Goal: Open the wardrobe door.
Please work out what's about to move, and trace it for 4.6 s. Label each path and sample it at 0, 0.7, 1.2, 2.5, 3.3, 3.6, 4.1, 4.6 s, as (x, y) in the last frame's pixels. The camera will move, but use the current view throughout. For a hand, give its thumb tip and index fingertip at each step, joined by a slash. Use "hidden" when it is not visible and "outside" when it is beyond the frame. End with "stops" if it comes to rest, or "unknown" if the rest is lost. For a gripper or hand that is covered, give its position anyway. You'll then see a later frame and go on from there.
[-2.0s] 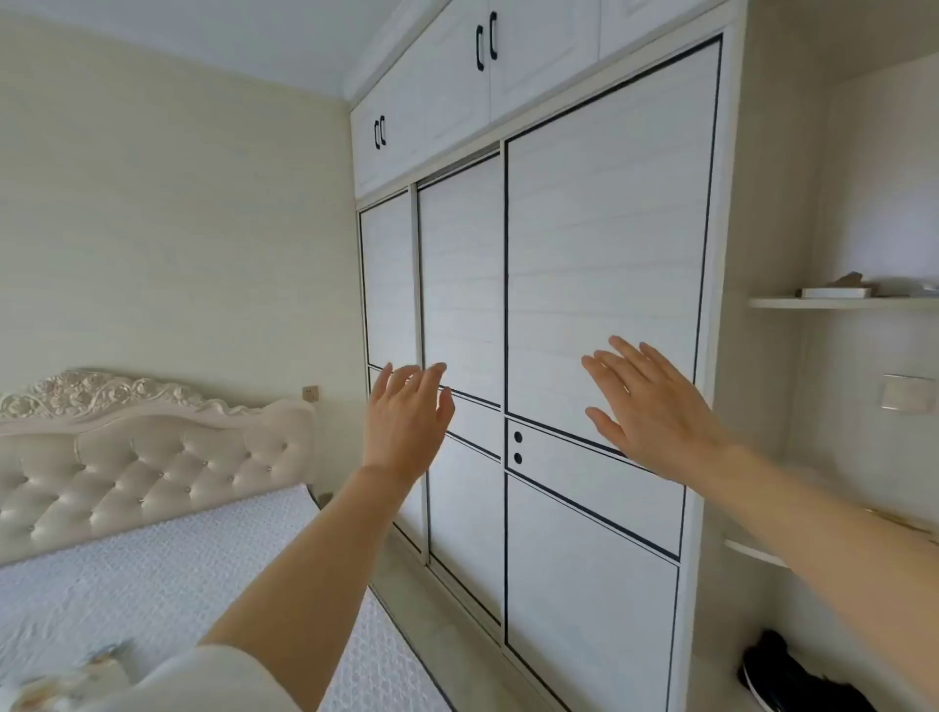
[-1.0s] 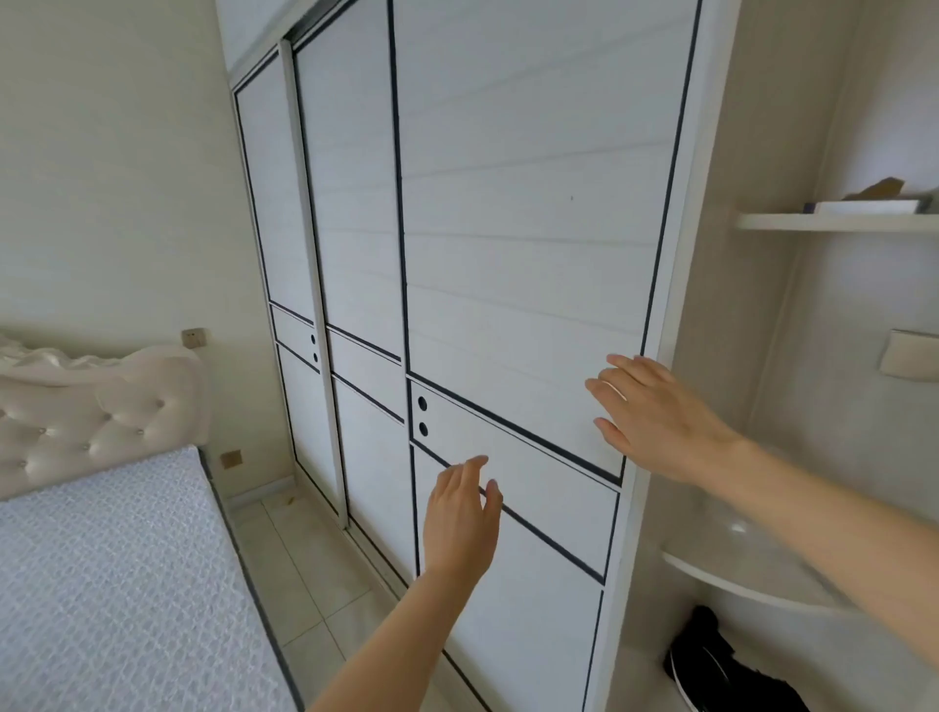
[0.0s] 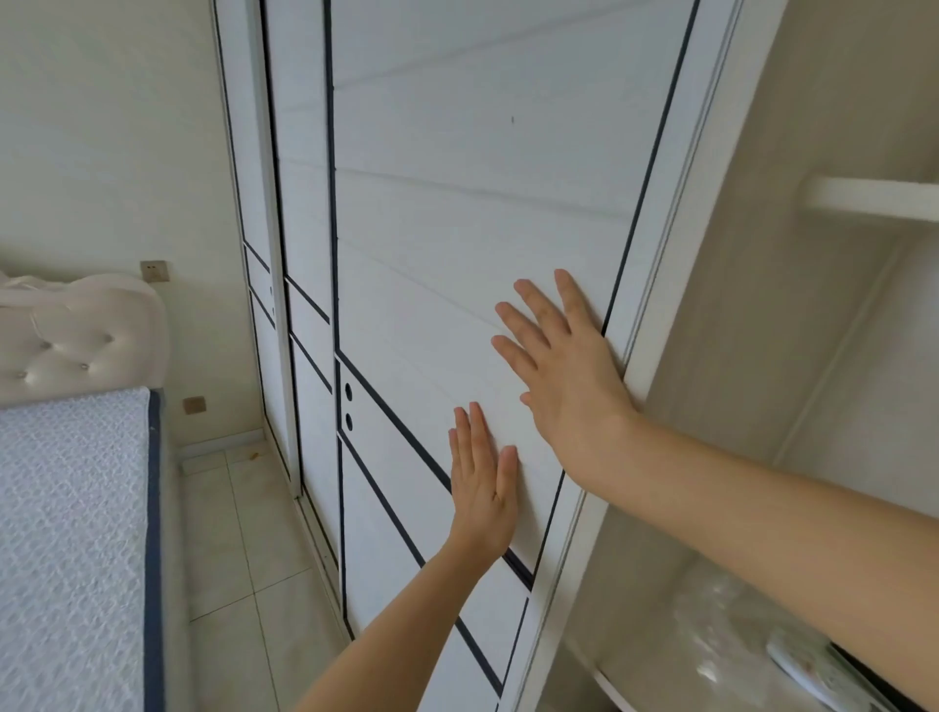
white sliding wardrobe door with black trim: (455, 330) (447, 332) (424, 316) (339, 267) (313, 250) (310, 248) (308, 259) (308, 259)
left hand: (503, 443)/(473, 404) (465, 401)/(440, 364) (433, 374)/(415, 343) (344, 296)/(332, 280) (322, 276)/(312, 263) (320, 275)/(310, 261) (312, 274)/(313, 262) (327, 321)/(326, 305)
right hand: (512, 395)/(483, 325) (480, 380)/(450, 318) (443, 359)/(419, 300) (340, 286)/(322, 242) (319, 265)/(303, 230) (318, 264)/(304, 230) (302, 252)/(306, 235) (377, 299)/(382, 295)

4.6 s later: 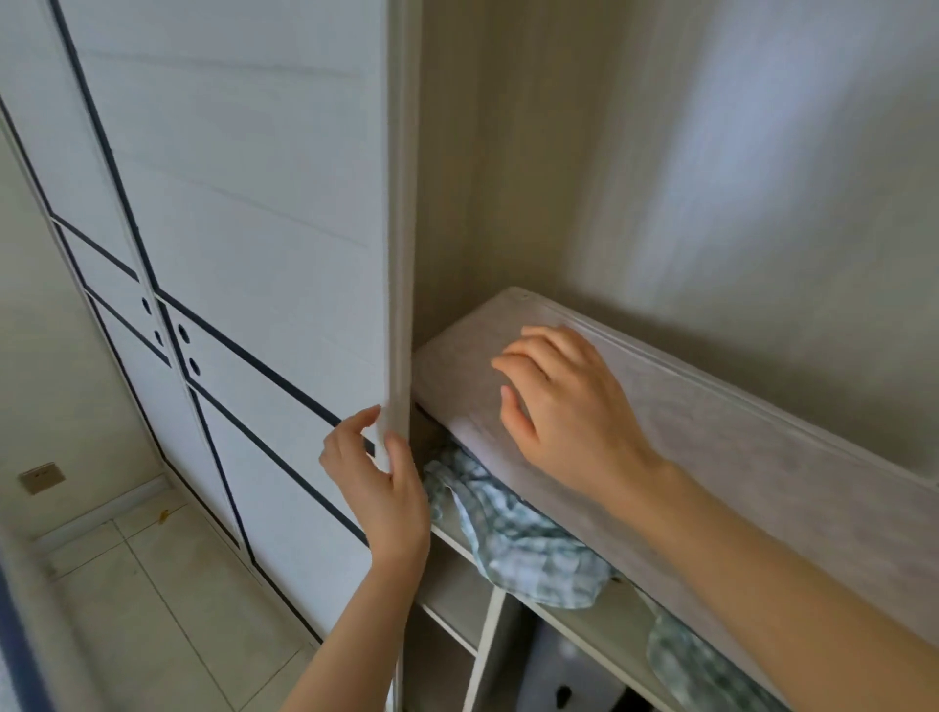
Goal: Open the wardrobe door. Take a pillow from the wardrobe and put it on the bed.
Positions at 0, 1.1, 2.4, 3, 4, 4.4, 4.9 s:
grey pillow with blue quilted panel: (697, 492) (642, 507) (633, 398) (559, 374) (12, 673) (16, 642) outside
left hand: (384, 428)/(382, 403) (604, 470)/(508, 470) (699, 368)/(615, 279) (801, 628)/(591, 464) unknown
right hand: (514, 382)/(507, 365) (686, 392)/(704, 371) (894, 369)/outside outside outside/(334, 667) outside/(101, 642) outside

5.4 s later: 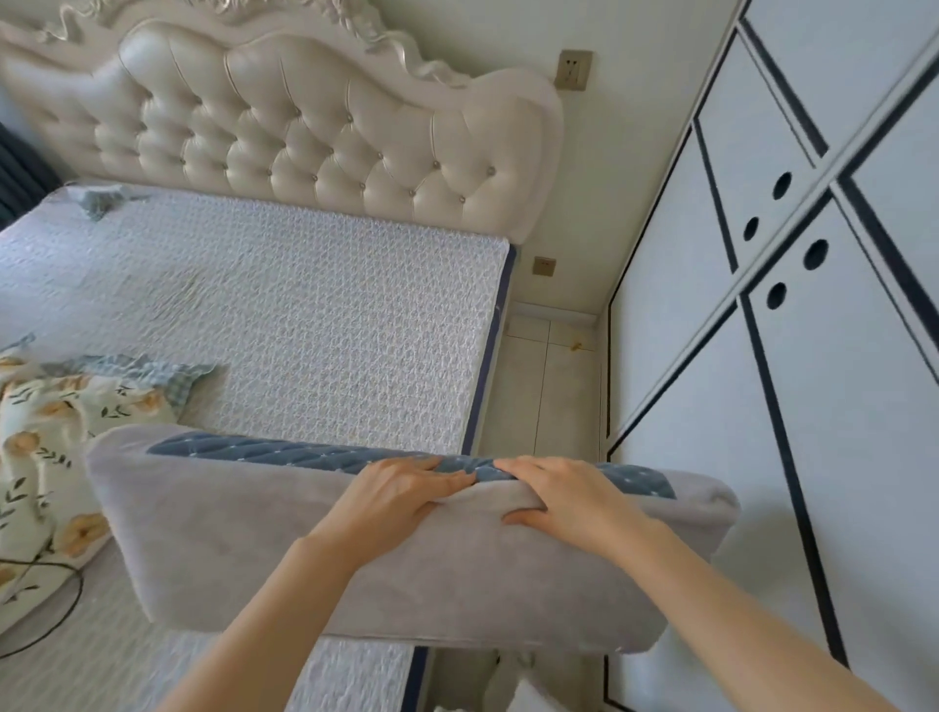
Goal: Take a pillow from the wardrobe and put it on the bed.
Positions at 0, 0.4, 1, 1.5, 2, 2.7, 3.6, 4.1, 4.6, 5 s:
grey pillow with blue quilted panel: (418, 543) (468, 389) (461, 242) (461, 181) (436, 184) (431, 254) (420, 277) (366, 225) (366, 234) (363, 233)
left hand: (438, 494)/(471, 478) (469, 355)/(494, 341) (450, 222)/(469, 214) (443, 164)/(456, 160) (439, 210)/(446, 198) (447, 259)/(410, 277) (432, 292)/(410, 330) (374, 244)/(343, 266) (386, 257)/(358, 278) (393, 262)/(379, 289)
right hand: (500, 514)/(496, 458) (523, 363)/(512, 336) (499, 229)/(487, 213) (483, 169)/(472, 159) (467, 205)/(460, 192) (464, 254)/(457, 243) (437, 247)/(444, 239) (403, 202)/(401, 187) (428, 223)/(423, 210) (453, 228)/(483, 232)

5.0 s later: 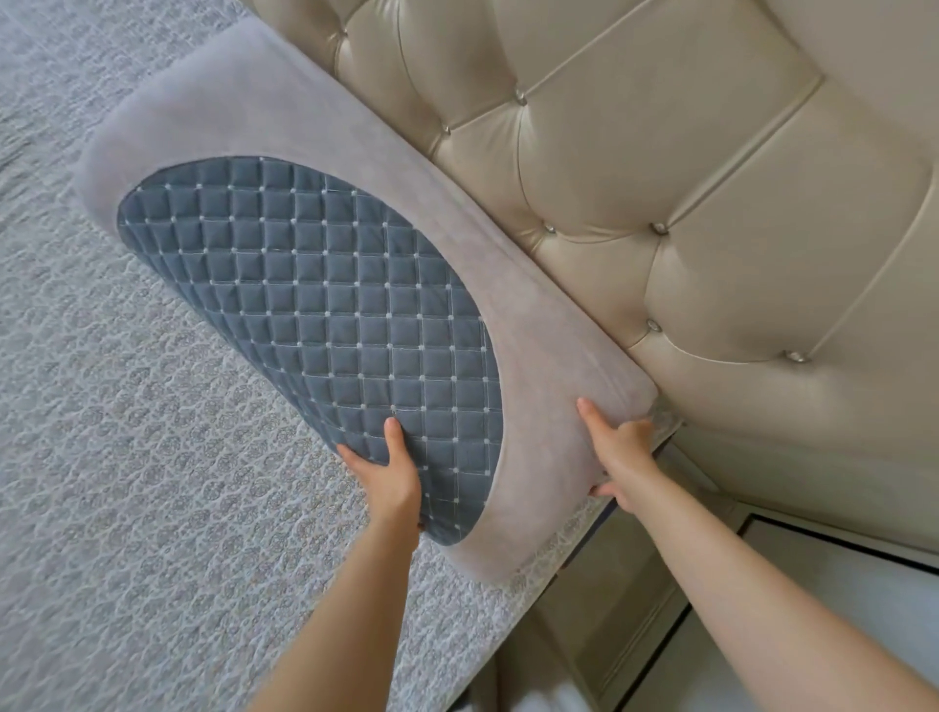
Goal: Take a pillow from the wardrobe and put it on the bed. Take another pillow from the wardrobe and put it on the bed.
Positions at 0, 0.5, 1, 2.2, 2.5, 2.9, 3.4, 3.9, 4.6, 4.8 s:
grey pillow with blue quilted panel: (359, 301) (348, 277) (357, 296) (376, 551) stops
left hand: (390, 418)/(339, 441) (412, 414)/(346, 410) (413, 477)/(379, 447) outside outside unknown
right hand: (580, 397)/(641, 417) (554, 382)/(609, 388) (555, 435)/(595, 395) outside unknown

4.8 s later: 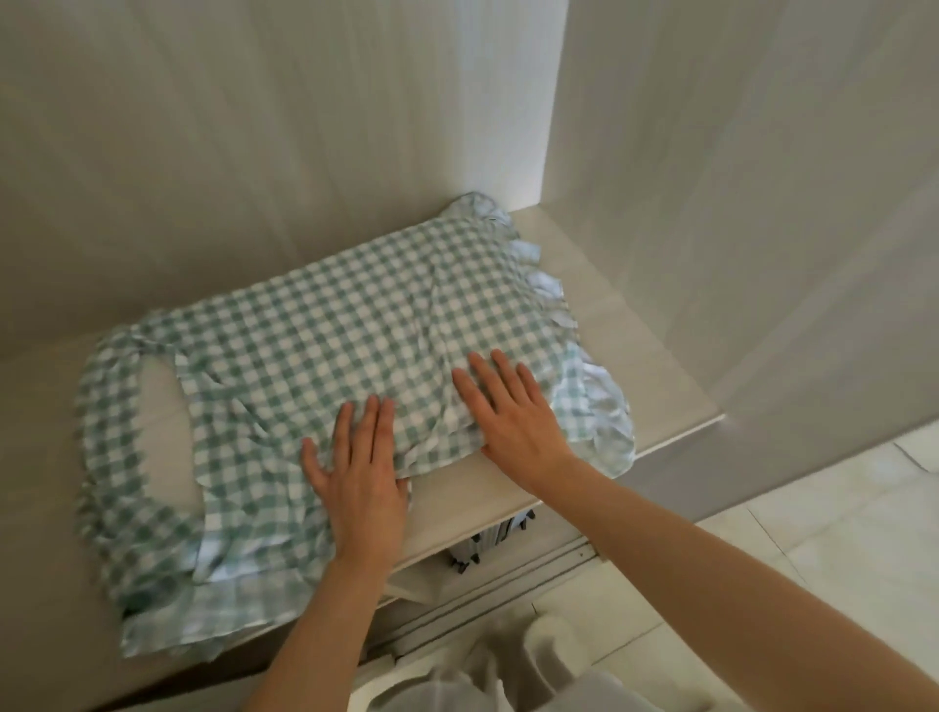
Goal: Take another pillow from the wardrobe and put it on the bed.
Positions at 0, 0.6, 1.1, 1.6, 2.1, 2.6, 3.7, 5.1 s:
floral pillow with green checked back: (337, 396) (358, 376) (362, 381) (375, 334) (426, 432) (425, 440) (471, 665) hidden
left hand: (403, 494)/(383, 405) (356, 421)/(366, 370) (333, 276)/(322, 256) (344, 393)/(265, 354) (352, 431)/(237, 446) (385, 462)/(278, 512) outside unknown
right hand: (481, 427)/(462, 369) (475, 409)/(461, 326) (408, 323)/(410, 228) (382, 204)/(407, 192) (486, 336)/(511, 345) (451, 369)/(466, 322) (566, 564)/(550, 483) unknown

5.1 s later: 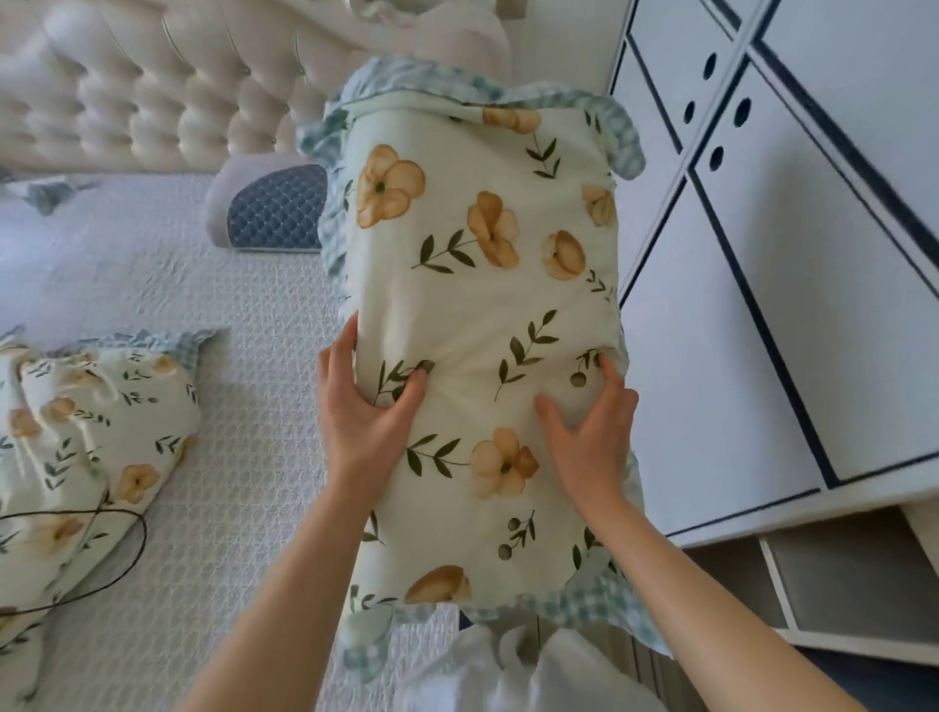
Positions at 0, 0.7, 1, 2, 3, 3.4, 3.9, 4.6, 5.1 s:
floral pillow with green checked back: (477, 360) (506, 212) (502, 177) (367, 131) (363, 160) (363, 173) (347, 154) (312, 156) (325, 153)
left hand: (425, 368)/(355, 310) (461, 179)/(449, 168) (456, 141)/(455, 132) (379, 103)/(393, 91) (354, 157)/(342, 147) (358, 199)/(352, 226) (357, 179)/(345, 195) (373, 170)/(357, 198) (389, 173)/(377, 181)
right hand: (539, 393)/(604, 353) (541, 242)/(571, 215) (533, 207)/(558, 187) (433, 117)/(410, 86) (376, 140)/(384, 142) (381, 138)/(382, 139) (353, 114)/(357, 122) (367, 127)/(376, 136) (387, 125)/(399, 130)

